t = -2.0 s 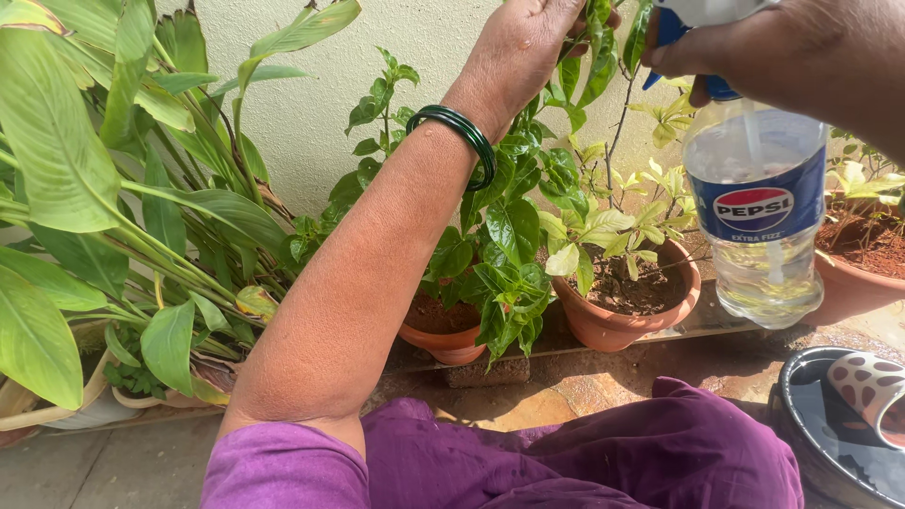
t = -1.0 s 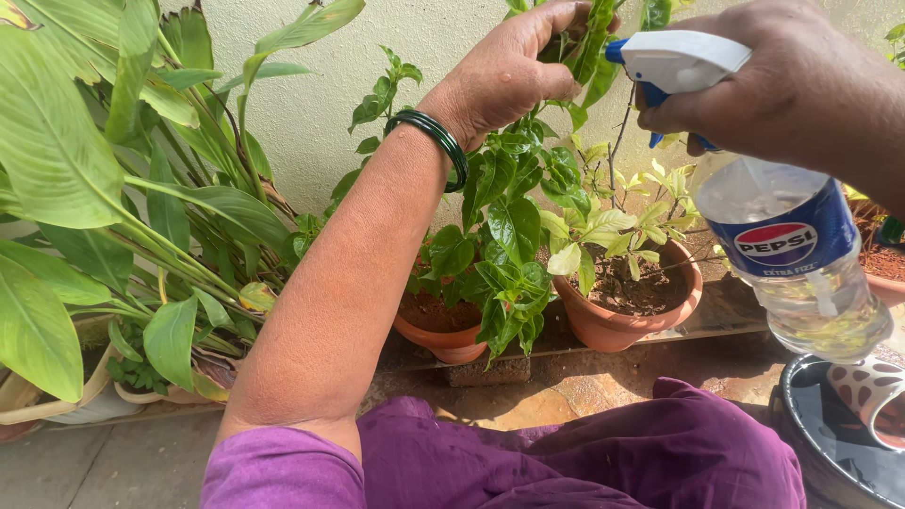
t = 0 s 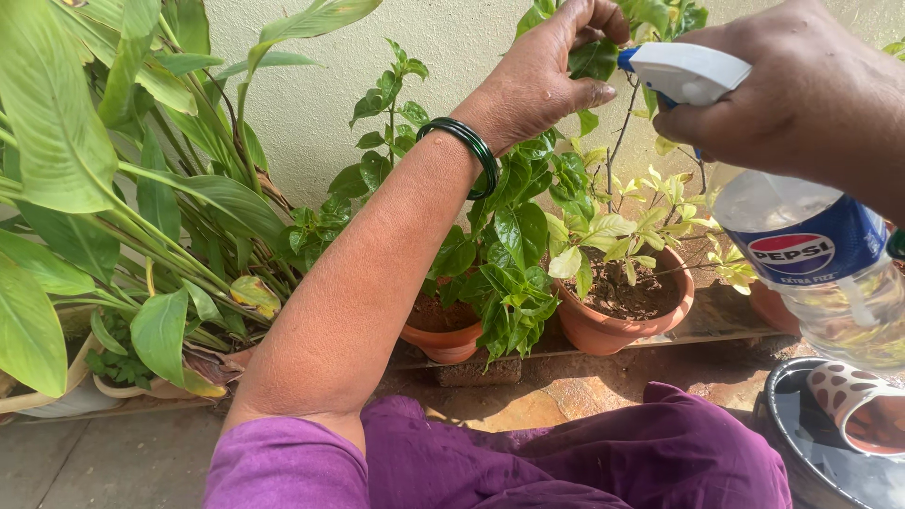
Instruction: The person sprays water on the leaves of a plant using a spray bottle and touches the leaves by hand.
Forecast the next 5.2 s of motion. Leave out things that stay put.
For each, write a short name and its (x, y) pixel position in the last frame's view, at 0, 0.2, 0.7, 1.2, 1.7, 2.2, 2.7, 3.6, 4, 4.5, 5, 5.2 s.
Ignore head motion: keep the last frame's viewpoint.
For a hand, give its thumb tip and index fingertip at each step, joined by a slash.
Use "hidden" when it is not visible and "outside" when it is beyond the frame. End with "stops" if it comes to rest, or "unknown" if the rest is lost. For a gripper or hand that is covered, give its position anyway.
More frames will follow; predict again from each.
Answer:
Pepsi spray bottle with white and blue trigger: (782, 229) (763, 226) (759, 235) (738, 236) (750, 223) (763, 228) (742, 232) (738, 226) (731, 231) (744, 240) (679, 248) (685, 251)
left hand: (619, 103)/(621, 39) (625, 105)/(620, 35) (617, 127)/(619, 16) (621, 131)/(619, 32) (570, 22)/outside (562, 12)/outside (578, 43)/(584, 10) (538, 57)/(544, 40) (526, 67)/(533, 46) (516, 59)/(528, 29) (496, 48)/(515, 24) (487, 52)/(504, 26)
right hand: (669, 134)/(666, 84) (671, 129)/(679, 82) (655, 135)/(658, 89) (646, 136)/(659, 95) (691, 118)/(708, 54) (677, 127)/(690, 56) (676, 144)/(686, 72) (654, 132)/(666, 58) (654, 137)/(672, 70) (648, 143)/(662, 72) (605, 164)/(591, 95) (603, 161)/(585, 100)

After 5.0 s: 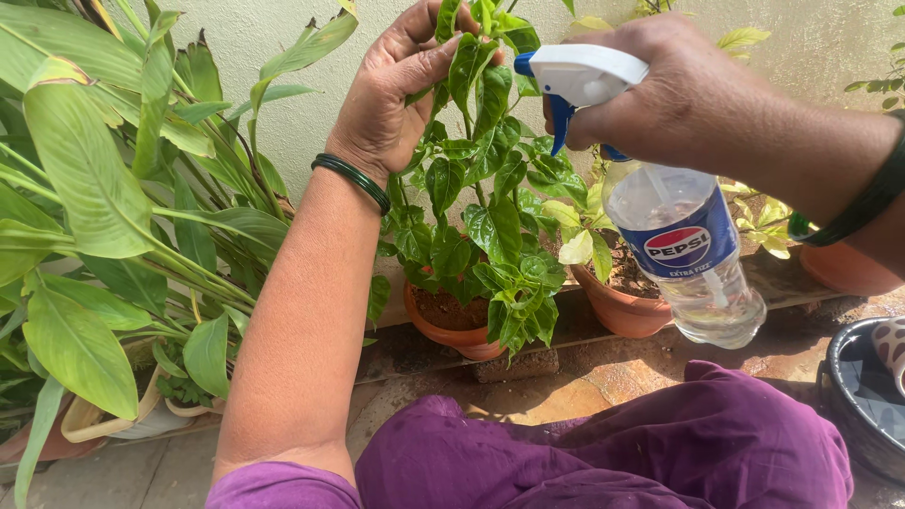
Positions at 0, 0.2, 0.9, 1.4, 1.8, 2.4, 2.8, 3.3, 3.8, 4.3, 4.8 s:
Pepsi spray bottle with white and blue trigger: (667, 219) (672, 221) (641, 228) (619, 224) (622, 229) (623, 235) (618, 218) (607, 198) (629, 169) (652, 174) (639, 197)
left hand: (452, 51)/(466, 24) (443, 55)/(455, 28) (414, 50)/(428, 28) (413, 52)/(431, 36) (409, 54)/(427, 32) (405, 58)/(422, 33) (405, 59)/(423, 34) (405, 63)/(421, 37) (406, 62)/(421, 37) (416, 65)/(431, 40) (412, 63)/(423, 39)
right hand: (578, 145)/(558, 78) (574, 143)/(551, 84) (545, 165)/(520, 110) (542, 157)/(525, 99) (546, 160)/(526, 120) (538, 163)/(517, 112) (535, 147)/(513, 82) (529, 122)/(516, 38) (564, 84)/(533, 50) (588, 88)/(558, 67) (547, 121)/(547, 67)

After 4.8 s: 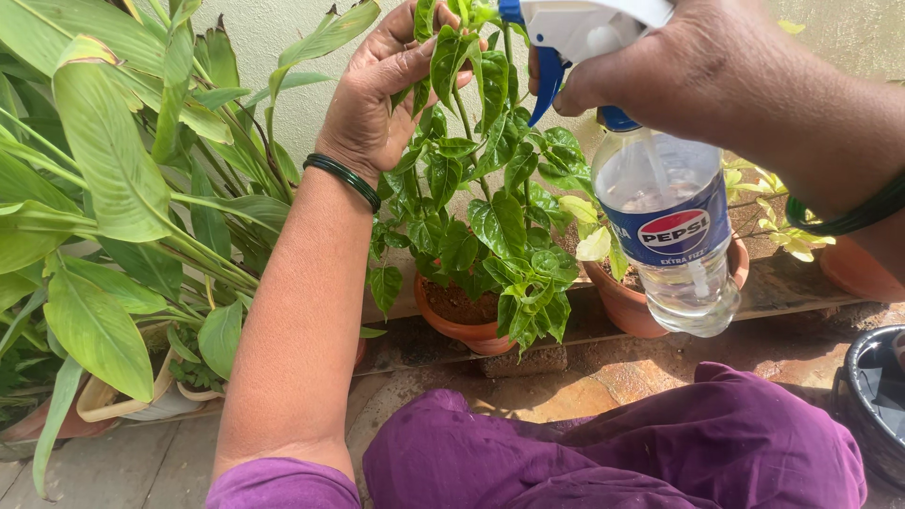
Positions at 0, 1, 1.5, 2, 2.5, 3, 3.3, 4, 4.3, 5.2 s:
Pepsi spray bottle with white and blue trigger: (662, 195) (643, 227) (641, 252) (646, 240) (638, 217) (673, 238) (668, 260) (681, 243) (671, 237) (695, 195)
left hand: (433, 51)/(445, 26) (423, 55)/(439, 28) (427, 53)/(442, 27) (422, 55)/(432, 14) (451, 62)/(452, 17) (663, 282)/(561, 163) (738, 324)/(594, 164) (732, 278)/(579, 146) (732, 269)/(568, 138) (543, 111)/(483, 70)
right hand: (569, 114)/(572, 58) (568, 152)/(561, 98) (544, 174)/(533, 127) (569, 166)/(561, 115) (595, 133)/(600, 91) (638, 131)/(627, 89) (619, 163)/(619, 119) (641, 204)/(624, 94) (631, 232)/(600, 127) (639, 163)/(606, 110)

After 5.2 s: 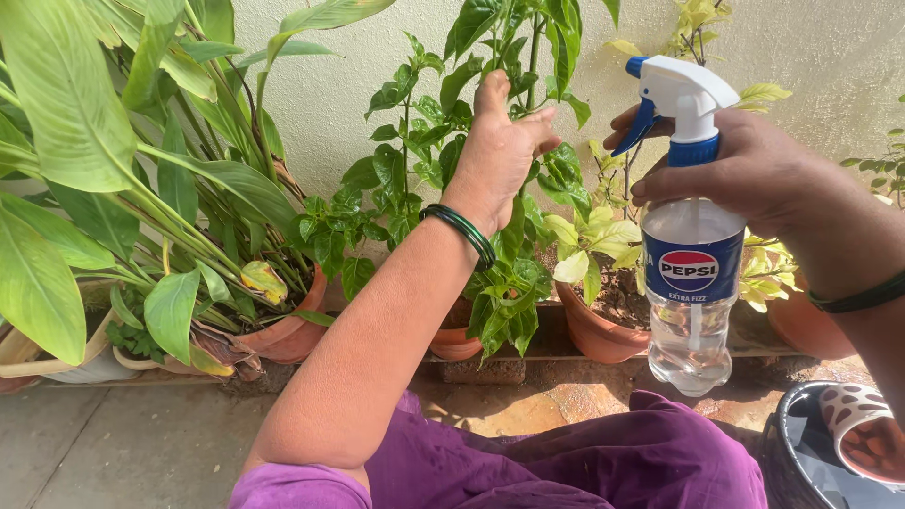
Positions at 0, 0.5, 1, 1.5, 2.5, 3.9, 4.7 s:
Pepsi spray bottle with white and blue trigger: (692, 238) (683, 244) (670, 240) (662, 250) (647, 272) (666, 262) (658, 253)
left hand: (557, 129)/(501, 75) (538, 106)/(504, 79) (481, 56)/(508, 65) (510, 84)/(534, 81) (502, 78)/(542, 93) (505, 76)/(539, 91) (502, 85)/(533, 96)
right hand: (645, 197)/(619, 139) (627, 204)/(614, 153) (613, 200)/(595, 165) (607, 206)/(597, 168) (590, 231)/(588, 190) (609, 217)/(601, 171) (607, 211)/(600, 167)

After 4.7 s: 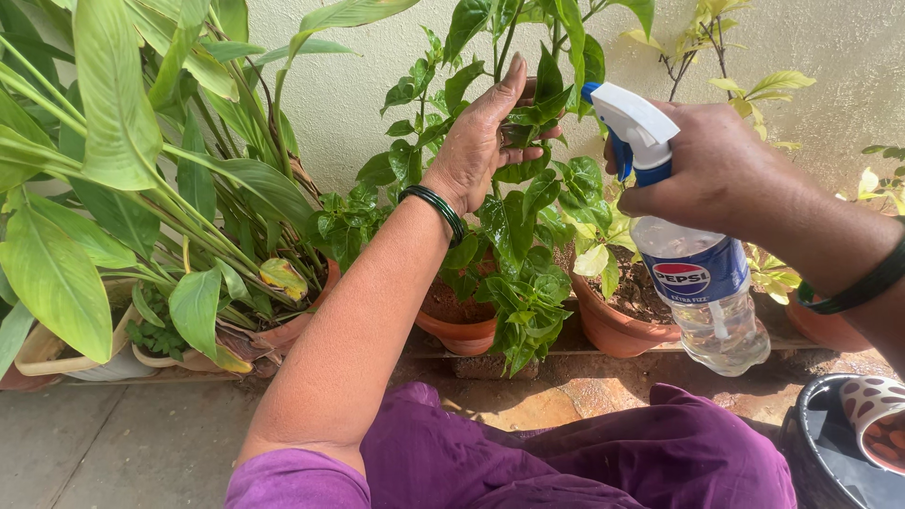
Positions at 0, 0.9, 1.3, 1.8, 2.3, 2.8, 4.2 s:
Pepsi spray bottle with white and blue trigger: (679, 246) (680, 279) (678, 274) (685, 255) (685, 248) (687, 247) (692, 279)
left hand: (517, 75)/(548, 86) (542, 121)/(541, 102) (540, 139)/(543, 100) (549, 143)/(550, 95) (545, 90)/(548, 96) (551, 113)/(558, 92) (564, 101)/(548, 113)
right hand: (626, 203)/(618, 158) (614, 226)/(605, 161) (611, 225)/(608, 159) (624, 202)/(617, 150) (622, 191)/(612, 135) (626, 196)/(624, 132) (625, 226)/(615, 161)

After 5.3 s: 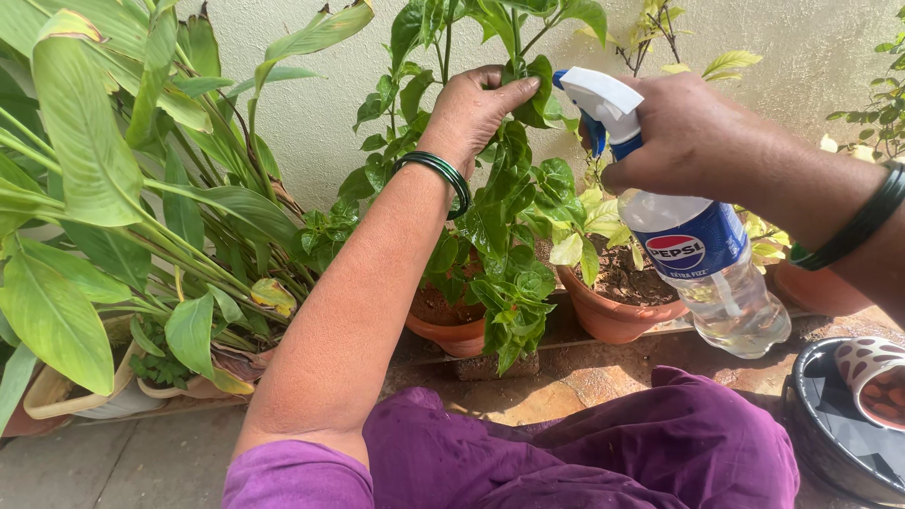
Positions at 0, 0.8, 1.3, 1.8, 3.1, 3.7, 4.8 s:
Pepsi spray bottle with white and blue trigger: (672, 228) (683, 238) (692, 240) (692, 232) (685, 208) (693, 208) (685, 201)
left hand: (535, 85)/(513, 104) (547, 110)/(540, 101) (548, 117)/(528, 97) (556, 129)/(534, 86) (529, 73)/(539, 88) (532, 101)/(532, 70) (520, 82)/(509, 73)
right hand: (610, 185)/(609, 125) (610, 195)/(606, 136) (618, 196)/(615, 147) (623, 190)/(619, 139) (614, 169)/(627, 134) (618, 171)/(626, 142) (618, 166)/(611, 134)

